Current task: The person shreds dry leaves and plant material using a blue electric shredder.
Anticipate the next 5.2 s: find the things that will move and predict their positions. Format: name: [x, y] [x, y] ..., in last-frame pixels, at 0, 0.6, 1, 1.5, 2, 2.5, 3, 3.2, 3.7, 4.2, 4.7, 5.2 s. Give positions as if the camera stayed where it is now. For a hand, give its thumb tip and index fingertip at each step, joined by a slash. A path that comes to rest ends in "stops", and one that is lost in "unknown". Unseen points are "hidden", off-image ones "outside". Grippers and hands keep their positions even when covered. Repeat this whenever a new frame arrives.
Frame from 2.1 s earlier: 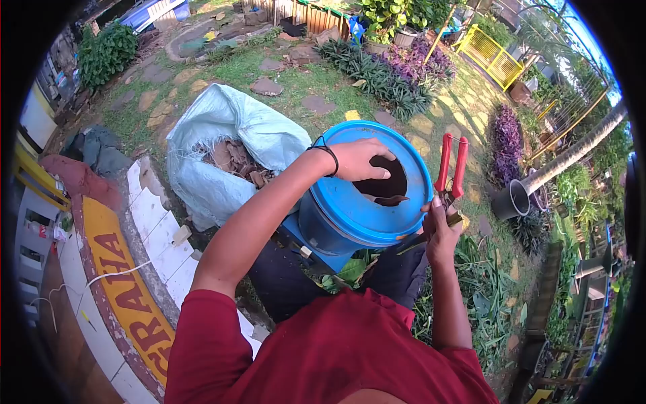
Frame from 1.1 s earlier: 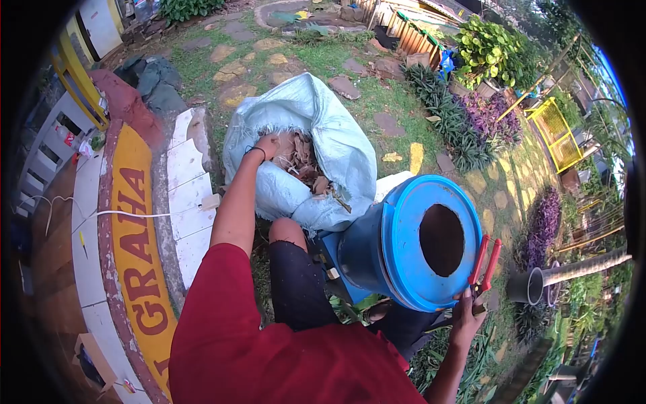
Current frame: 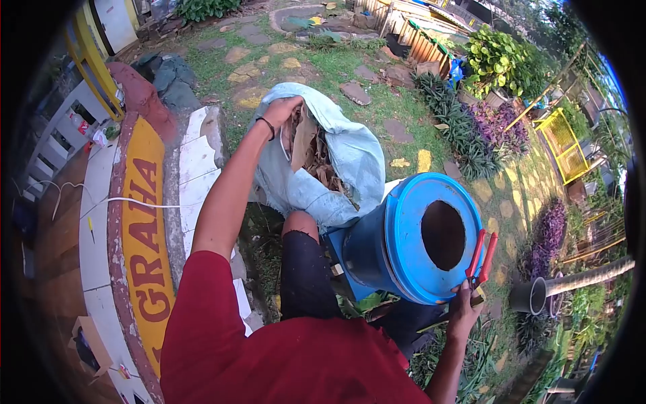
red-handled pruning shears: [479, 265] [482, 268] [479, 269] [481, 268] [487, 271] [506, 284] [461, 255] [449, 257] [506, 267] [443, 255] [507, 268] [425, 327]
green plant stalk: [449, 315] [449, 321] [448, 323] [451, 320] [465, 325] [527, 346] [521, 287] [523, 281] [555, 323] [520, 262] [525, 292] [447, 355]
large flat dry leaf: [305, 136] [311, 216] [311, 212] [327, 232] [436, 236] [456, 240] [464, 239] [459, 232] [456, 250] [438, 235] hidden hidden
left hand: [301, 99]/[303, 103] [286, 145]/[276, 158] [282, 214]/[264, 195] [301, 219]/[300, 216] [449, 186]/[443, 157] [457, 237]/[455, 226] [469, 215]/[461, 210] [523, 206]/[518, 205] [481, 247]/[480, 221] [459, 212]/[459, 189] [422, 201]/[423, 186] [369, 319]/[382, 304]
right hand: [467, 283]/[458, 291] [469, 287]/[458, 295] [466, 289]/[455, 298] [468, 288]/[456, 297] [475, 294]/[461, 303] [507, 312]/[504, 315] [474, 276]/[473, 275] [462, 279]/[472, 276] [509, 286]/[521, 299] [466, 274]/[467, 269] [512, 293]/[514, 303] [432, 354]/[427, 359]

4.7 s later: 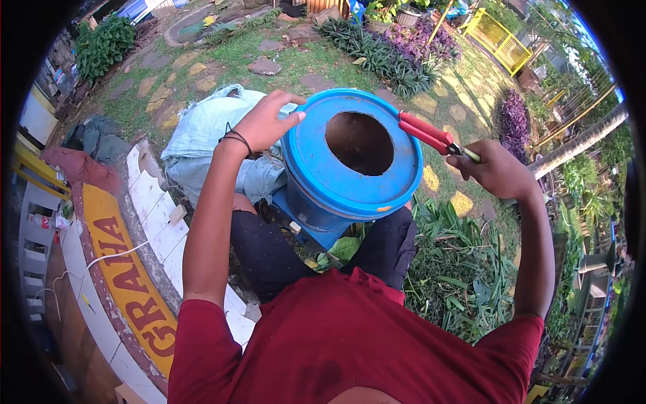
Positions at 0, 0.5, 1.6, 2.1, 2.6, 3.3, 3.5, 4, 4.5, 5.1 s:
red-handled pruning shears: [432, 136] [369, 243] [260, 267] [260, 266] [260, 269] [274, 269] [269, 264] [215, 226] [209, 159] [180, 281]
green plant stalk: [471, 155] [409, 272] [406, 281] [405, 280] [400, 278] [407, 265] [430, 256] [399, 110] [267, 34] [188, 254]
left hand: [302, 115]/[302, 103] [290, 250]/[317, 235] [276, 264]/[274, 278] [277, 264]/[274, 279] [272, 270]/[270, 287] [273, 269]/[268, 277] [272, 264]/[267, 274] [220, 216]/[226, 226] [208, 133]/[224, 137] [178, 269]/[182, 276]
right hand: [451, 161]/[467, 174] [392, 269]/[394, 277] [379, 255]/[383, 272] [378, 256]/[382, 273] [373, 261]/[377, 277] [379, 247]/[384, 267] [406, 226]/[410, 251] [386, 88]/[403, 109] outside/[253, 30] [125, 155]/[138, 132]

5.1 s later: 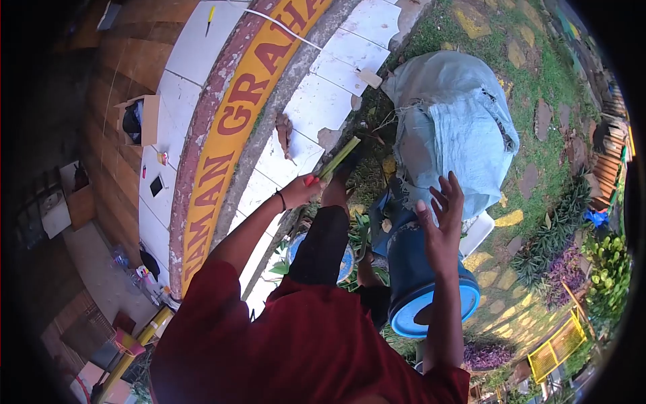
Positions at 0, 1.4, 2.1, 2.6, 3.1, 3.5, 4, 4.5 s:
red-handled pruning shears: [311, 182] [268, 146] stops
green plant stalk: [338, 160] [277, 148] stops
curled dry brown leaf: [285, 134] [287, 128] [385, 156] [465, 345] [444, 329] hidden hidden hidden
left hand: [322, 187]/[318, 188] [296, 141]/[276, 152] [378, 173]/[394, 170] [425, 298]/[427, 289] [408, 355]/[415, 333] [367, 379]/[378, 358] outside/[395, 384] [281, 168]/[274, 143]
right hand: [420, 202]/[452, 175] [337, 166]/[336, 161] [401, 201]/[420, 190] [460, 373]/[465, 362] [443, 339]/[462, 333] [430, 374]/[441, 360] [390, 376]/[394, 362] [423, 286]/[445, 271]

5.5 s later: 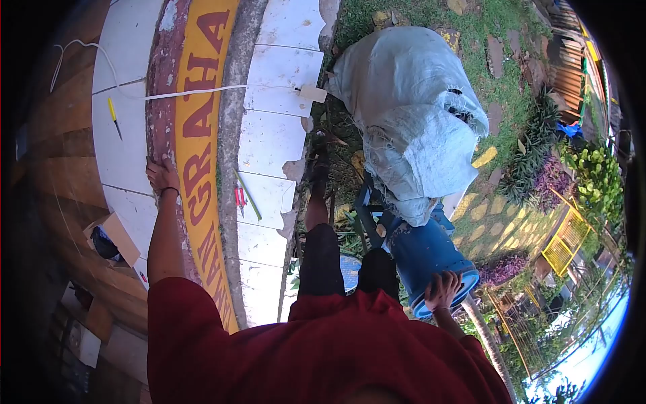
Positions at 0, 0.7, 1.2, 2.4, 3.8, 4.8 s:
light blue woven sack: [412, 119] [412, 119] [412, 119] [409, 111] [407, 112] [451, 69]
left hand: [166, 154]/[148, 156] [187, 162]/[149, 157] [185, 164]/[147, 158] [428, 126]/[405, 97] [465, 27]/[475, 31] [503, 38]/[507, 38]
right hand: [431, 284]/[437, 274] [433, 287]/[440, 277] [439, 238]/[453, 236] [465, 97]/[451, 95] [463, 184]/[454, 200] [549, 146]/[545, 135]

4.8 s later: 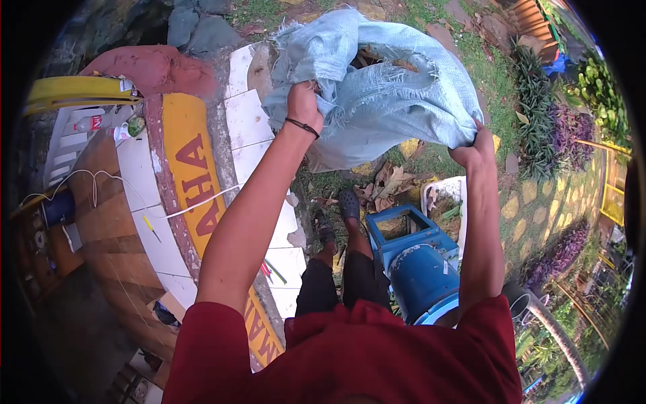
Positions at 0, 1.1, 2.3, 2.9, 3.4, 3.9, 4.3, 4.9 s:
light blue woven sack: [378, 96] [400, 146] [395, 137] [430, 145] [384, 103] [400, 102] [386, 114] [389, 126]
left hand: [309, 75]/[321, 65] [282, 156]/[286, 155] [313, 142]/[307, 142] [358, 144]/[354, 144] [302, 85]/[307, 91] [340, 85]/[335, 87] [294, 84]/[286, 82] [299, 67]/[289, 58]
right hand: [471, 120]/[461, 110] [486, 178]/[474, 171] [482, 142]/[469, 136] [503, 80]/[485, 84] [358, 94]/[364, 107] [381, 120]/[381, 128] [437, 189]/[441, 200] [416, 207]/[424, 215]

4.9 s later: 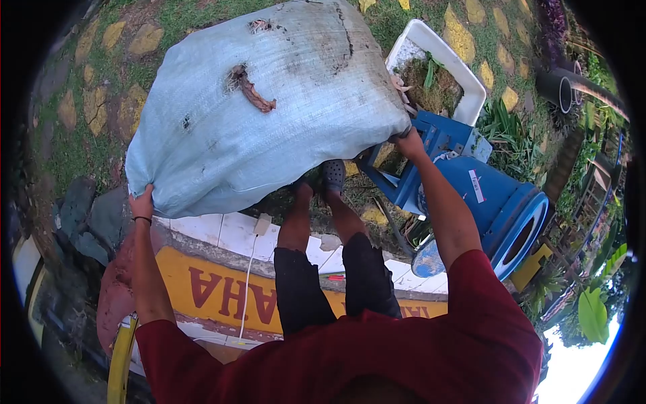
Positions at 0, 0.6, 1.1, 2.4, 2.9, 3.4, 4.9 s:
light blue woven sack: [264, 106] [269, 111] [272, 111] [234, 112] [242, 123] [236, 138] [239, 145]
left hand: [151, 185]/[141, 187] [151, 182]/[144, 180] [146, 179]/[142, 176] [289, 195]/[293, 209] [249, 216]/[250, 214] [267, 219]/[269, 217] [272, 219]/[271, 214]
right hand: [388, 137]/[405, 131] [395, 137]/[402, 123] [402, 131]/[402, 126] [319, 162]/[328, 168] [363, 92]/[373, 90] [350, 55]/[357, 51] [351, 55]/[348, 58]

